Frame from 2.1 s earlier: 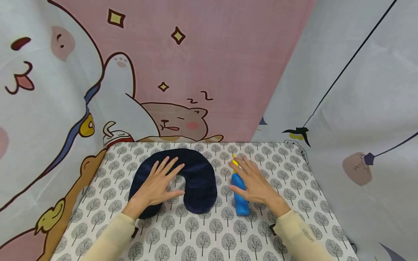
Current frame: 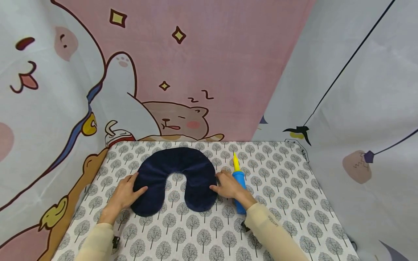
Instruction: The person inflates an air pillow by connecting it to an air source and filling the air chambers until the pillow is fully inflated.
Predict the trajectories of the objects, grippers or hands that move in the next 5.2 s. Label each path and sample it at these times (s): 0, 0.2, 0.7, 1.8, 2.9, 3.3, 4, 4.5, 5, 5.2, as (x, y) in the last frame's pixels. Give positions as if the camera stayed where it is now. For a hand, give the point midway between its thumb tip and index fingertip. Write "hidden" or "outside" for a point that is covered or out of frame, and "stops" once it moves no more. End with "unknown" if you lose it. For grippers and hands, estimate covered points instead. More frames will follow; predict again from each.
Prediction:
left hand: (146, 180) (145, 180) (142, 185) (138, 167) (161, 172) (175, 185) (176, 195) (176, 202) stops
right hand: (217, 183) (217, 185) (218, 185) (208, 200) (212, 188) (213, 179) (211, 174) (213, 177) stops

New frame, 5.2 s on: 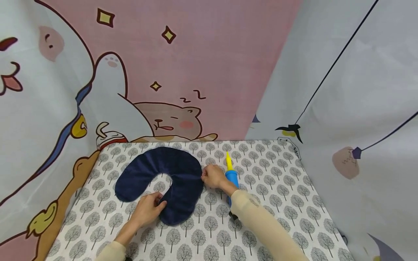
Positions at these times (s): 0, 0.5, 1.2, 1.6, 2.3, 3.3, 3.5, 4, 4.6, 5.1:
navy U-shaped inflatable neck pillow: (174, 165) (176, 166) (180, 168) (180, 169) (179, 170) (178, 169) (179, 169) (179, 169) (179, 171) (181, 178)
left hand: (169, 202) (161, 199) (158, 195) (156, 197) (156, 191) (198, 197) (197, 197) (197, 196) (193, 200) (188, 214)
right hand: (208, 178) (203, 184) (205, 198) (204, 200) (210, 189) (205, 188) (204, 188) (205, 187) (206, 186) (209, 186)

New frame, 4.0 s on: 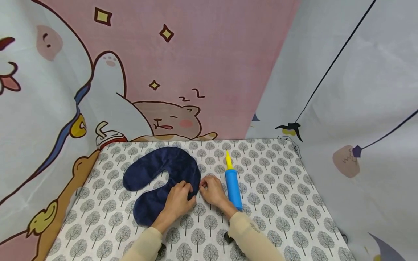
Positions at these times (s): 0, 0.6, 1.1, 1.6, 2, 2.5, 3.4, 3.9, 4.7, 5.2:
navy U-shaped inflatable neck pillow: (178, 168) (179, 170) (181, 177) (181, 179) (180, 179) (181, 179) (183, 182) (187, 185) stops
left hand: (196, 196) (192, 199) (187, 213) (195, 205) (203, 190) (203, 190) (202, 198) (201, 203) (208, 182) (207, 182)
right hand: (204, 186) (206, 186) (209, 185) (208, 182) (209, 182) (209, 183) (212, 176) stops

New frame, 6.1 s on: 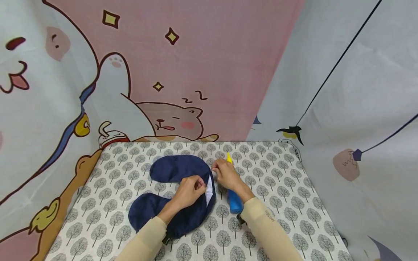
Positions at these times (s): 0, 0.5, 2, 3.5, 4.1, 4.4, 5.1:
left hand: (208, 188) (208, 191) (190, 182) (202, 195) (199, 196) (199, 196) (202, 196)
right hand: (217, 169) (218, 165) (211, 186) (207, 194) stops

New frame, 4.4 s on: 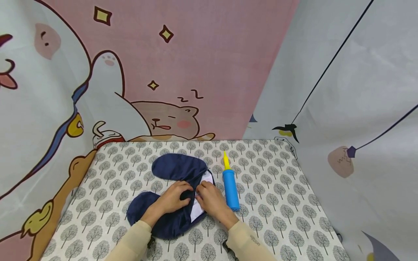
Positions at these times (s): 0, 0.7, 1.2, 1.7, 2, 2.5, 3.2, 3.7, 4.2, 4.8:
left hand: (196, 195) (199, 195) (200, 188) (202, 190) stops
right hand: (201, 195) (202, 192) (202, 189) (202, 188) (201, 188) (201, 188) (204, 186) (206, 185) (206, 185) (218, 181)

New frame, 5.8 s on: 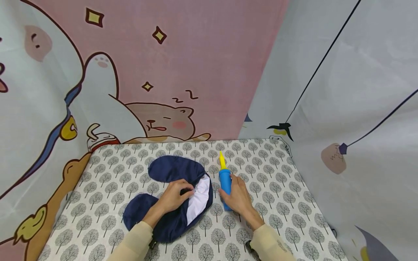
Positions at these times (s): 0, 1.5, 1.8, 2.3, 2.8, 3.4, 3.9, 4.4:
left hand: (199, 192) (199, 185) stops
right hand: (231, 182) (242, 184) (243, 186) (243, 188) (243, 188) (243, 188) (241, 190) (240, 189)

